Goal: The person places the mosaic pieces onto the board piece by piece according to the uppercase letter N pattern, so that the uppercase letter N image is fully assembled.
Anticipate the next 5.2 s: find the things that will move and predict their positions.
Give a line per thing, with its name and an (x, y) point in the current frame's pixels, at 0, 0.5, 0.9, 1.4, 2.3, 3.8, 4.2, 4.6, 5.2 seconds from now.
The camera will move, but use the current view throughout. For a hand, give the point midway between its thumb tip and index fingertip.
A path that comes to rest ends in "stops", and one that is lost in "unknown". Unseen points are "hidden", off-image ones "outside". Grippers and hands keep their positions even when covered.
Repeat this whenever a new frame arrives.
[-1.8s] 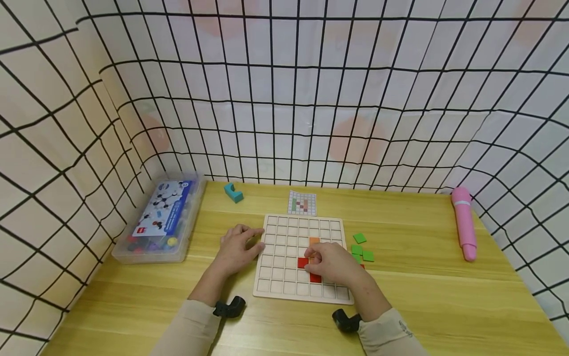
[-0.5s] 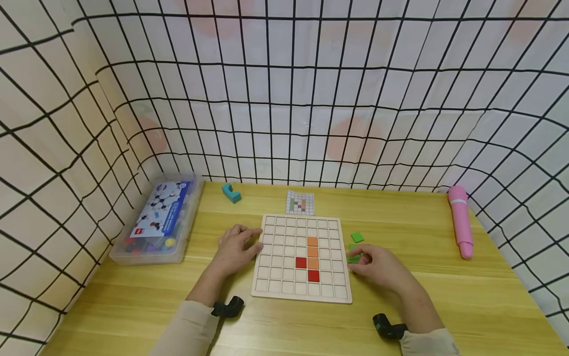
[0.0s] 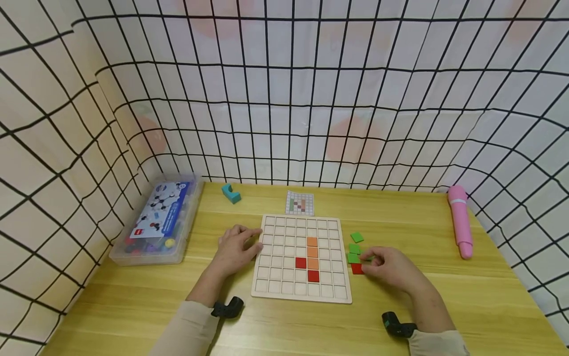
red square mosaic tile: (357, 268) (357, 269) (357, 268) (357, 268) (349, 263) (298, 261) (291, 255) stops
right hand: (363, 265) (364, 269) (364, 270) (363, 269) (356, 265) (304, 262) (297, 256) (296, 252) (296, 251)

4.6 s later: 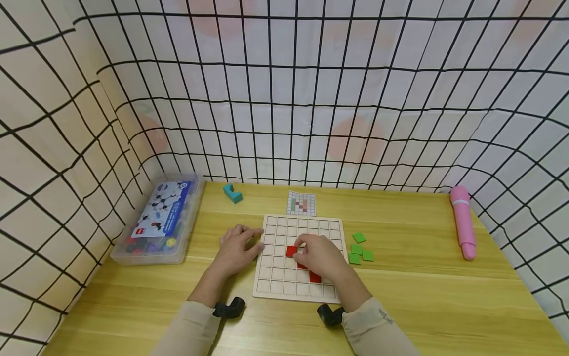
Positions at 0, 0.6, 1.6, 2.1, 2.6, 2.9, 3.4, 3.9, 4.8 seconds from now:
right hand: (298, 253) (298, 251) (328, 250) (348, 250) (358, 257) stops

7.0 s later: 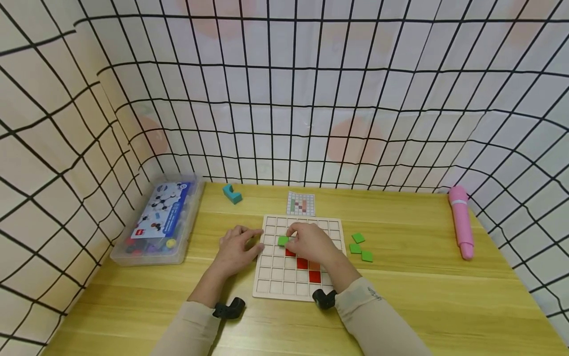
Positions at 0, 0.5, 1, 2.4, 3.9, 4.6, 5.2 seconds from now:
right hand: (290, 242) (287, 240) (288, 239) (315, 242) (371, 256) stops

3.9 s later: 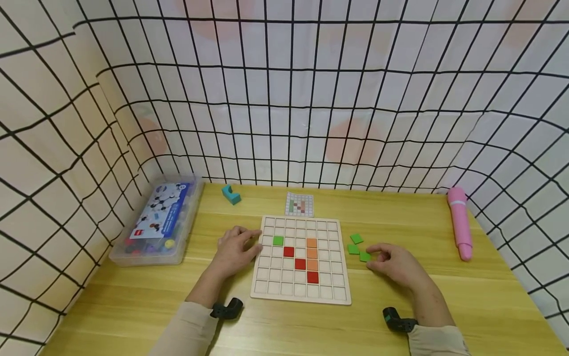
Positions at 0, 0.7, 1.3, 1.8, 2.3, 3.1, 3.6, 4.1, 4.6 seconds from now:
green square mosaic tile: (365, 257) (365, 256) (365, 256) (360, 252) (341, 252) (305, 249) (285, 251) (277, 251) (277, 251)
right hand: (369, 257) (371, 257) (371, 257) (364, 252) (347, 254) (311, 251) (291, 252) (283, 251) (283, 250)

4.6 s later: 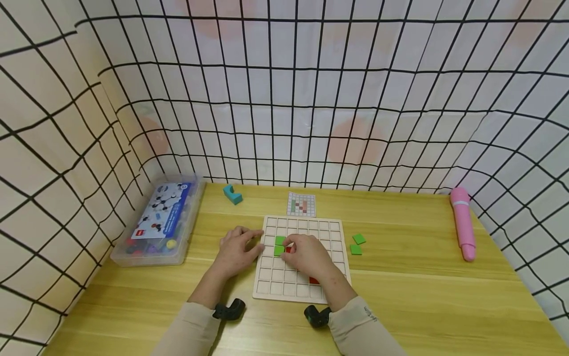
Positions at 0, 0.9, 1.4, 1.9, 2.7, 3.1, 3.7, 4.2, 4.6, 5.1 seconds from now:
green square mosaic tile: (356, 249) (356, 249) (356, 249) (356, 249) (354, 251) (354, 251) (354, 252) (354, 252) (351, 250) (341, 254)
right hand: (285, 251) (299, 248) (326, 246) (350, 246) (361, 252) (361, 252) (361, 253) (360, 254) (357, 252) (345, 253)

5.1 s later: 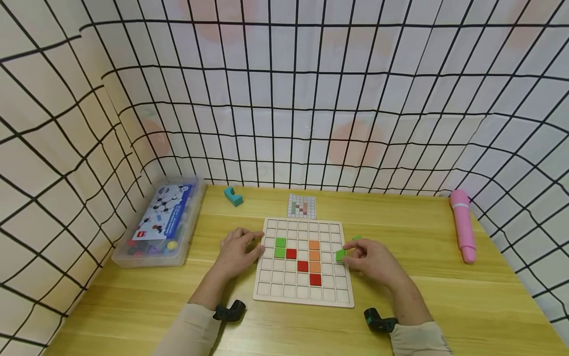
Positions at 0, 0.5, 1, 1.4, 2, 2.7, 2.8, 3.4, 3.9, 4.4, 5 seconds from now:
green square mosaic tile: (341, 255) (315, 257) (293, 261) (284, 263) (278, 263) stops
right hand: (346, 254) (322, 257) (299, 261) (289, 262) (284, 263) (286, 263) (289, 261) (319, 248) (346, 239) (364, 239) (363, 243)

